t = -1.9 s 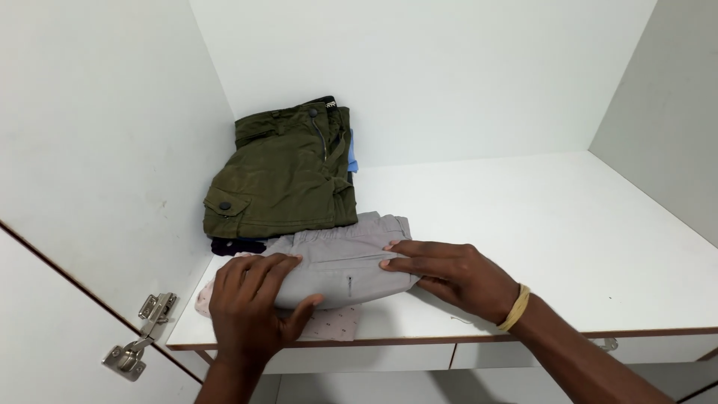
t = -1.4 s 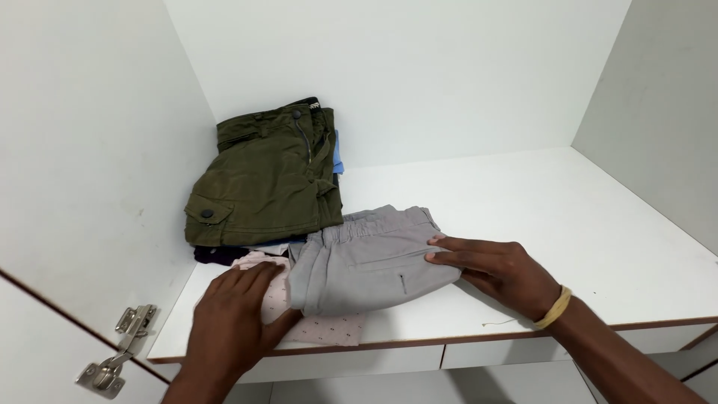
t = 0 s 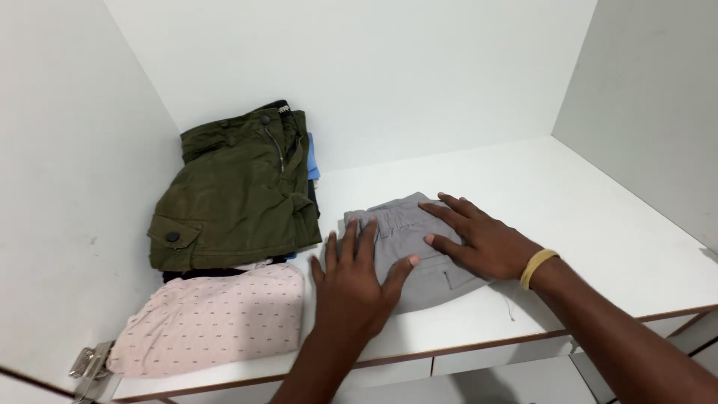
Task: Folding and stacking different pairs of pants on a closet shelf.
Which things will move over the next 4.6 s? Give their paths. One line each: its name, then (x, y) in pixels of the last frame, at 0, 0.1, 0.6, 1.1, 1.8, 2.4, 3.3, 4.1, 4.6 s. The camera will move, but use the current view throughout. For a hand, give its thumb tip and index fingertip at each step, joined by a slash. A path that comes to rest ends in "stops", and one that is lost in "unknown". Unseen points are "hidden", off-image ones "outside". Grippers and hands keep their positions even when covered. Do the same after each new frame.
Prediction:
folded grey pants bundle: (411, 251) (410, 246) (403, 208) (403, 186) (400, 179) (410, 181) stops
left hand: (411, 261)/(369, 224) (411, 249)/(367, 213) (401, 206)/(372, 172) (395, 181)/(373, 156) (423, 178)/(407, 148) (434, 171)/(409, 148) (444, 177)/(419, 155) (409, 177)/(368, 154) (393, 181)/(335, 178)
right hand: (427, 240)/(425, 204) (424, 233)/(422, 200) (417, 191)/(419, 165) (415, 170)/(420, 151) (417, 164)/(413, 148) (433, 157)/(442, 144) (429, 169)/(430, 146) (422, 170)/(422, 156) (440, 162)/(474, 153)

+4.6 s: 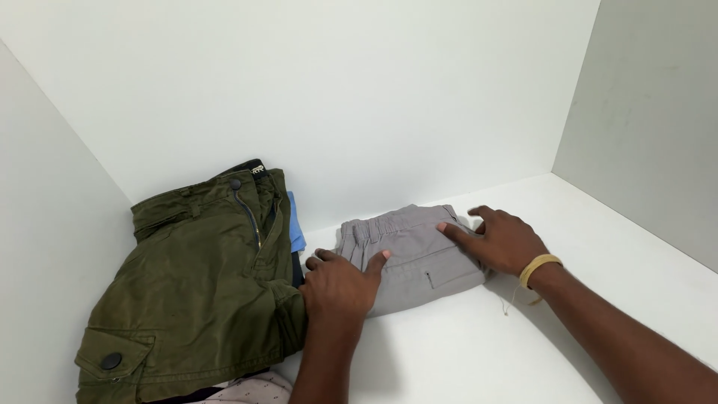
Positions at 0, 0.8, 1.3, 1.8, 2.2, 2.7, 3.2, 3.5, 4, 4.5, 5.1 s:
folded grey pants bundle: (406, 258) (404, 253) (406, 238) (409, 195) (412, 216) (424, 236) (426, 266) (429, 267) (427, 259) (412, 239) (412, 242)
left hand: (383, 255)/(313, 253) (387, 251)/(330, 258) (379, 255)/(332, 237) (363, 239)/(329, 209) (356, 239)/(343, 210) (356, 251)/(356, 229) (335, 237)/(348, 225) (351, 225)/(333, 233) (421, 311)/(350, 224) (459, 292)/(402, 206) (423, 251)/(367, 224)
right hand: (438, 230)/(474, 211) (437, 227)/(464, 250) (448, 235)/(450, 218) (444, 226)/(457, 182) (454, 215)/(460, 192) (463, 230)/(464, 181) (479, 206)/(469, 192) (484, 181)/(489, 199) (447, 231)/(465, 202) (437, 206)/(447, 169) (432, 233)/(430, 207)

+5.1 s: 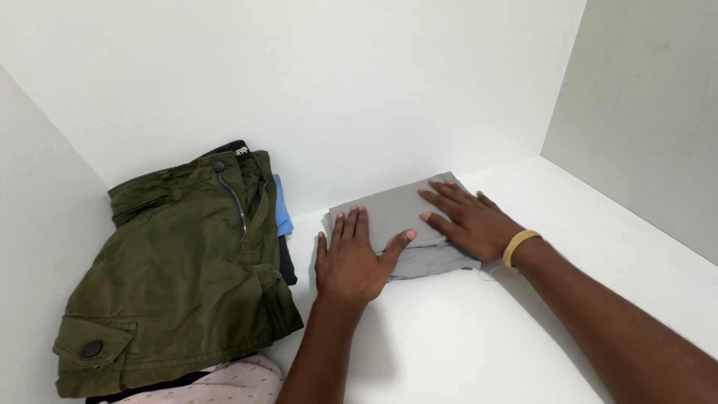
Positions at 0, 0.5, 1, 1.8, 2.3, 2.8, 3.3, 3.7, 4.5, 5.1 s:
left hand: (415, 235)/(358, 209) (465, 254)/(406, 188) (421, 231)/(373, 210) (426, 236)/(384, 207) (423, 239)/(380, 215) (421, 239)/(369, 214) (410, 242)/(328, 223) (420, 261)/(332, 221) (414, 248)/(341, 214) (418, 250)/(346, 202)
right hand: (424, 218)/(422, 191) (412, 226)/(404, 189) (425, 219)/(418, 196) (423, 222)/(413, 196) (424, 222)/(413, 199) (439, 214)/(432, 189) (450, 201)/(469, 191) (431, 215)/(465, 179) (426, 266)/(430, 194) (453, 247)/(450, 175)

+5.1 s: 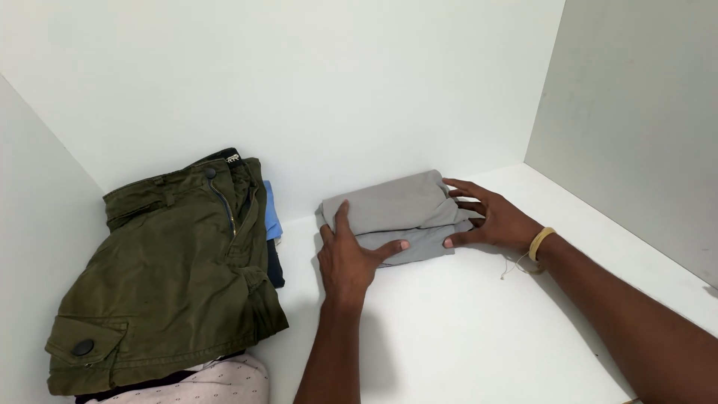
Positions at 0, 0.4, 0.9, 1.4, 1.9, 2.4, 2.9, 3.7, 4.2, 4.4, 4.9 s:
folded grey pants bundle: (394, 219) (391, 219) (404, 212) (415, 206) (433, 194) (437, 191) (447, 186) (476, 180) (479, 179) stops
left hand: (413, 253)/(343, 207) (416, 280)/(341, 205) (418, 267)/(359, 199) (432, 257)/(381, 191) (462, 227)/(376, 190) (454, 224)/(372, 203) (481, 210)/(387, 195) (495, 209)/(429, 195) (499, 209)/(429, 197) (501, 212)/(432, 197) (508, 219)/(438, 198)
right hand: (446, 250)/(443, 181) (439, 244)/(457, 190) (461, 194)/(456, 192) (454, 194)/(458, 176) (466, 186)/(476, 161) (472, 185)/(474, 168) (491, 172)/(491, 159) (528, 165)/(530, 153) (531, 167)/(536, 157) (532, 169)/(544, 156) (528, 173)/(549, 160)

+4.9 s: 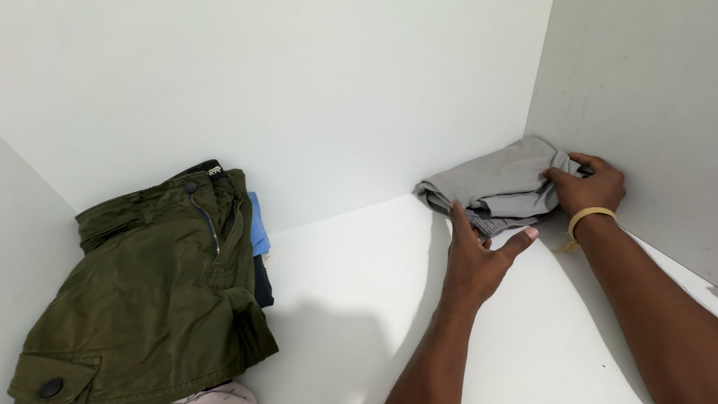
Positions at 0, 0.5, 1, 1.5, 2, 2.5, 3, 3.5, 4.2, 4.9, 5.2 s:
left hand: (537, 232)/(452, 206) (543, 239)/(453, 205) (489, 205)/(462, 208) (505, 215)/(454, 207) (522, 233)/(477, 202) (520, 236)/(481, 211) (519, 238)/(472, 210) (509, 235)/(463, 208) (511, 261)/(457, 230) (538, 329)/(458, 270) (536, 360)/(461, 285)
right hand: (547, 175)/(569, 160) (536, 161)/(551, 135) (475, 212)/(460, 189) (468, 226)/(446, 195) (489, 196)/(470, 186) (507, 189)/(511, 169) (489, 202)/(490, 179) (472, 211)/(464, 184) (464, 234)/(465, 191) (478, 293)/(472, 245) (488, 315)/(476, 264)

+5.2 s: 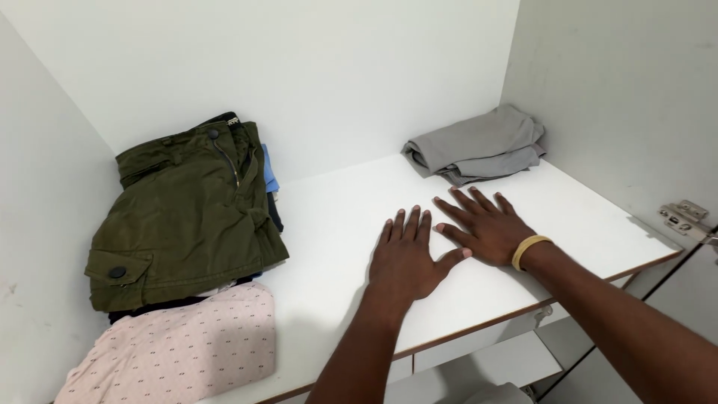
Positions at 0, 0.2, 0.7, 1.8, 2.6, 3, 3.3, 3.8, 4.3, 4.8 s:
left hand: (470, 255)/(425, 213) (469, 263)/(423, 219) (458, 282)/(418, 241) (450, 337)/(420, 301) (377, 394)/(350, 354) outside/(262, 380) outside/(230, 382) outside/(210, 371) outside/(219, 377) outside/(222, 366)
right hand: (443, 234)/(439, 201) (443, 244)/(438, 208) (446, 276)/(435, 234) (448, 317)/(447, 267) (371, 367)/(374, 304) (312, 395)/(324, 324) outside/(294, 322) outside/(275, 326) outside/(274, 342) outside/(263, 353)

